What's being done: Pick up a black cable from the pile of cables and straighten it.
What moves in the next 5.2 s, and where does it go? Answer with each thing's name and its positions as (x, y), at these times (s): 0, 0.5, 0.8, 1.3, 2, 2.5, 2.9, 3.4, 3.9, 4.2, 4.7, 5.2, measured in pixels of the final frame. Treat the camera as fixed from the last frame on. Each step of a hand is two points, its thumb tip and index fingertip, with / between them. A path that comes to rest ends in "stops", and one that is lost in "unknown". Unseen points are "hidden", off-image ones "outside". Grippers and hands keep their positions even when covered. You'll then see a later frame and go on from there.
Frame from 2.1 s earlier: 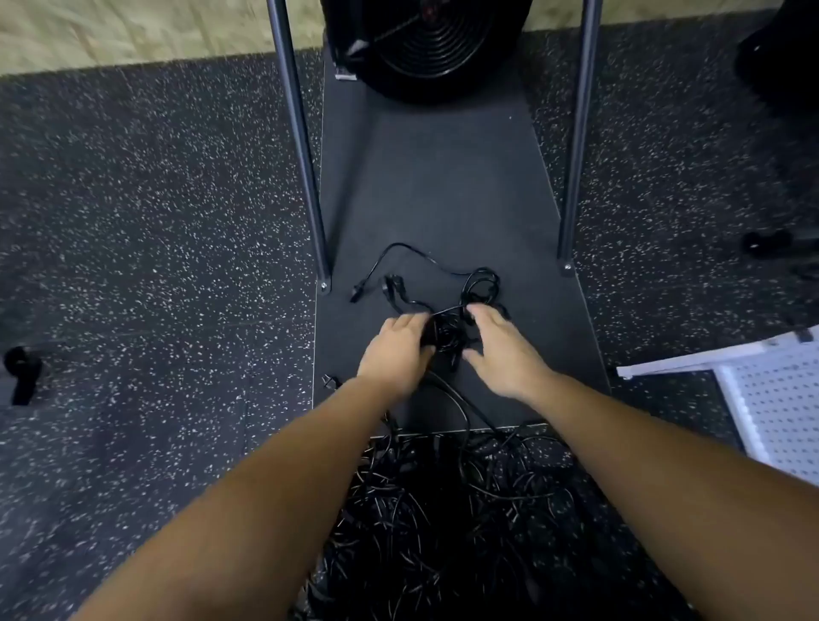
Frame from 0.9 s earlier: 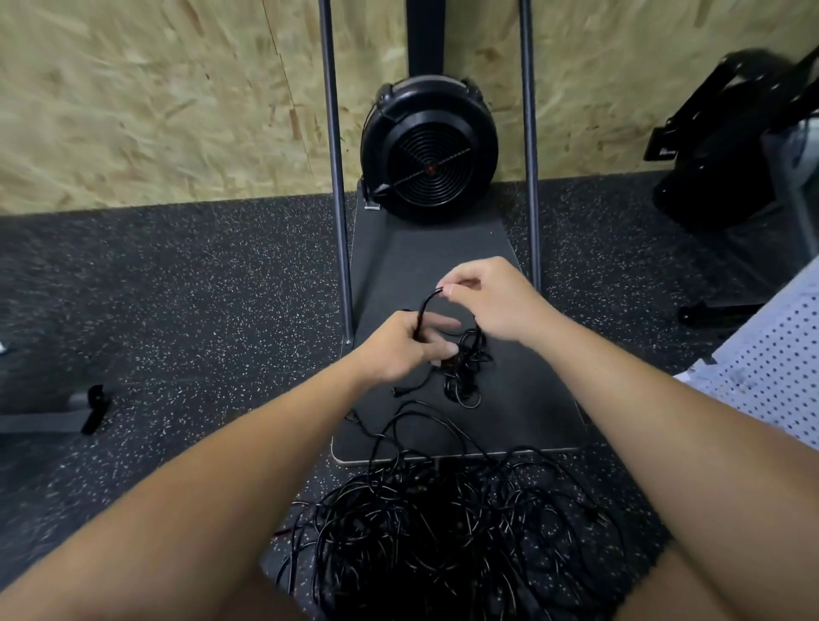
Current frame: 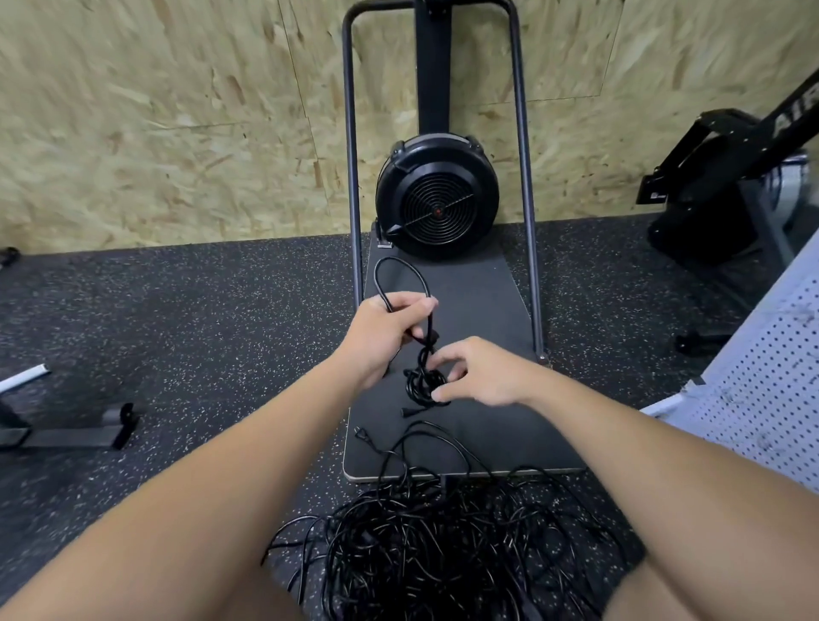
black power cable: (422, 371) (430, 374) (454, 356) (455, 345) (445, 332) (461, 333) (454, 343) (459, 329) (468, 332) (476, 326) (463, 334) (457, 337)
left hand: (429, 305)/(431, 309) (414, 329)/(411, 340) (420, 364)/(409, 371) (450, 346)/(437, 341) (438, 319)/(416, 344) (449, 318)/(439, 298) (445, 323)/(451, 321) (406, 299)/(416, 310) (431, 314)/(430, 309) (468, 338)/(458, 340) (451, 345)/(454, 336) (450, 328)/(457, 340)
right hand: (429, 396)/(426, 372) (434, 345)/(430, 358) (468, 312)/(459, 330) (462, 306)/(458, 308) (467, 344)/(461, 324) (468, 329)/(468, 337) (465, 347)/(460, 341) (469, 320)/(467, 328) (481, 323)/(484, 332) (485, 312)/(492, 324) (475, 320)/(468, 337) (465, 344)/(460, 338)

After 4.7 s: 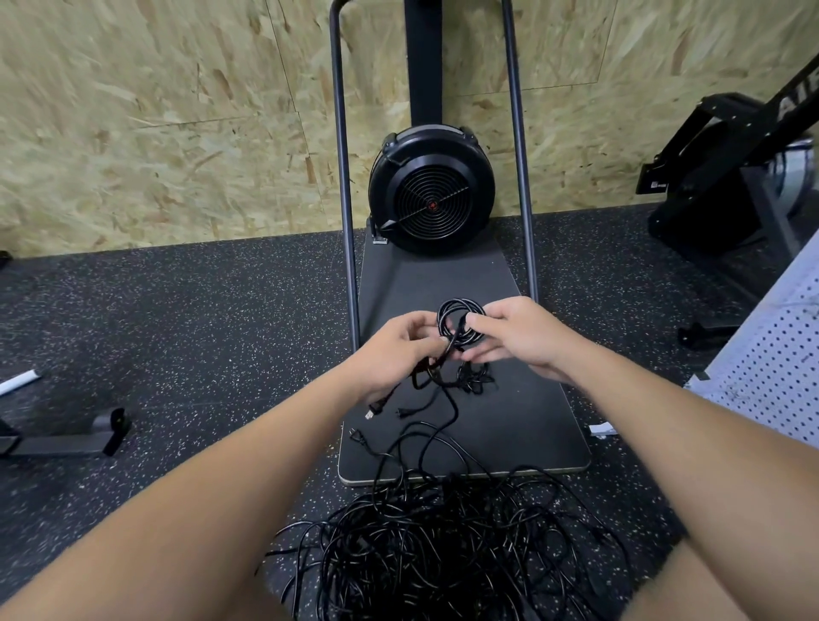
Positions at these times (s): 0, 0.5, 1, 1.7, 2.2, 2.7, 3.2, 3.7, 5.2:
black power cable: (456, 333) (449, 337) (427, 331) (436, 335) (433, 334) (444, 338) (446, 335) (462, 333) (463, 299)
left hand: (442, 346)/(447, 336) (441, 327)/(449, 340) (403, 311)/(409, 323) (422, 321)/(421, 340) (415, 325)/(419, 336) (444, 318)/(446, 340) (444, 328)/(446, 323) (437, 380)/(450, 330) (427, 352)/(425, 315)
right hand: (468, 319)/(461, 336) (457, 344)/(452, 338) (487, 307)/(478, 316) (472, 316)/(473, 317) (492, 320)/(485, 327) (474, 324)/(491, 343) (477, 322)/(475, 344) (505, 309)/(500, 323) (508, 295)/(493, 303)

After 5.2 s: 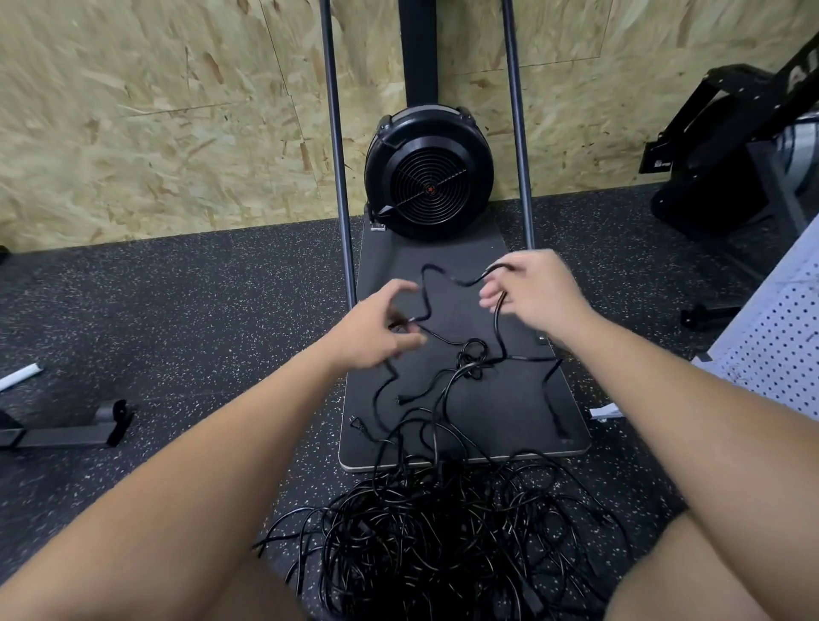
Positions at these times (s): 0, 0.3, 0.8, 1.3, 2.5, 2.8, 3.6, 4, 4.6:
black power cable: (458, 283) (478, 273) (471, 327) (467, 349) (416, 302) (435, 295) (435, 297) (435, 321) (453, 297)
left hand: (422, 338)/(420, 300) (399, 343)/(365, 340) (474, 382)/(487, 359) (457, 356)/(452, 361) (377, 276)/(386, 286) (392, 278)/(402, 288) (422, 302)/(423, 326) (455, 325)/(462, 341) (442, 313)/(440, 333)
right hand: (504, 278)/(489, 286) (526, 273)/(515, 281) (493, 285)/(487, 287) (484, 299)/(481, 270) (477, 377)/(500, 383) (491, 353)/(486, 341) (462, 279)/(462, 291) (448, 310)/(453, 270) (460, 283)/(476, 299)

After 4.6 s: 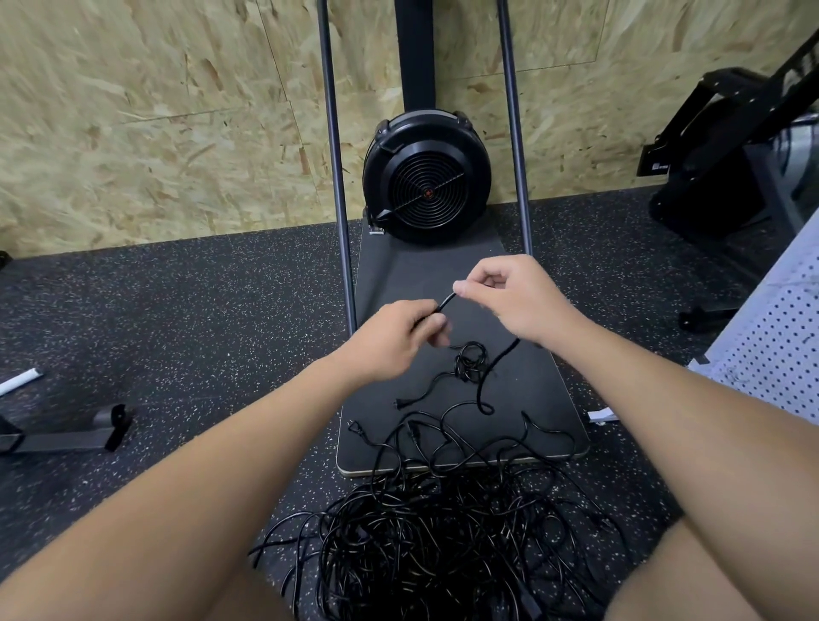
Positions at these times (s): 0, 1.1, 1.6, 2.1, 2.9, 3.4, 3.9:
black power cable: (448, 301) (422, 336) (436, 326) (436, 307) (412, 321) (430, 321) (422, 306)
left hand: (438, 317)/(435, 337) (415, 294)/(426, 290) (433, 310)/(447, 327) (429, 289)/(438, 307) (424, 292)/(432, 303) (450, 313)/(423, 328) (404, 276)/(388, 302)
right hand: (454, 287)/(471, 303) (428, 347)/(448, 341) (453, 322)/(462, 321) (454, 305)/(468, 325) (434, 354)/(428, 346) (484, 306)/(473, 297) (476, 375)/(465, 379)

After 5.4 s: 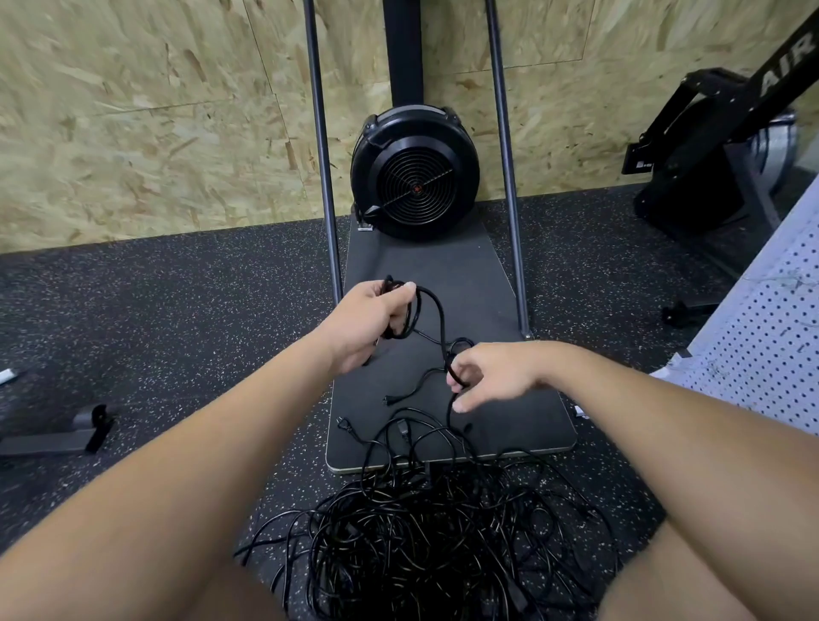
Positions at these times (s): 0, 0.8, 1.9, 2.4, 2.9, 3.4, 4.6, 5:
black power cable: (407, 314) (415, 341) (396, 322) (430, 343) (418, 325) (381, 323) (379, 318) (375, 326)
left hand: (415, 288)/(390, 300) (436, 307)/(446, 337) (406, 284)/(417, 300) (445, 294)/(452, 334) (417, 298)/(419, 317) (376, 304)/(376, 316) (371, 299)/(369, 303) (367, 310)/(368, 314)
right hand: (454, 415)/(456, 393) (419, 332)/(443, 306) (452, 366)/(439, 379) (435, 310)/(457, 280) (439, 336)/(450, 340) (441, 373)/(448, 377) (440, 340)/(444, 335) (430, 323)/(418, 336)

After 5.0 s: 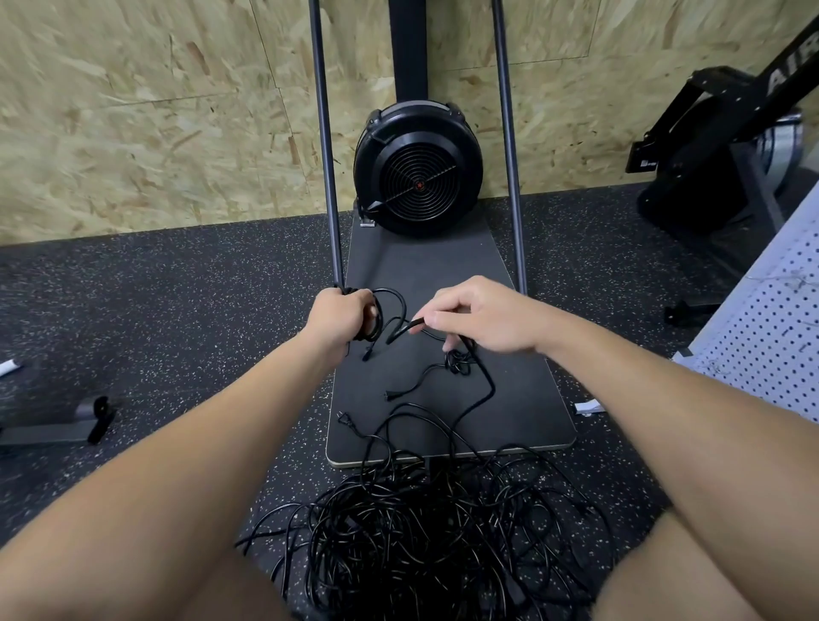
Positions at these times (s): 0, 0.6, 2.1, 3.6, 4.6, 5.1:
black power cable: (377, 320) (421, 333) (392, 307) (437, 328) (404, 319) (413, 321)
left hand: (369, 304)/(370, 308) (432, 311)/(439, 327) (398, 283)/(401, 298) (443, 279)/(439, 306) (402, 265)/(378, 304) (414, 258)/(382, 302)
right hand: (432, 318)/(420, 331) (434, 314)/(444, 309) (437, 344)/(431, 345) (444, 294)/(460, 307) (441, 363)/(447, 366) (467, 313)/(466, 323)

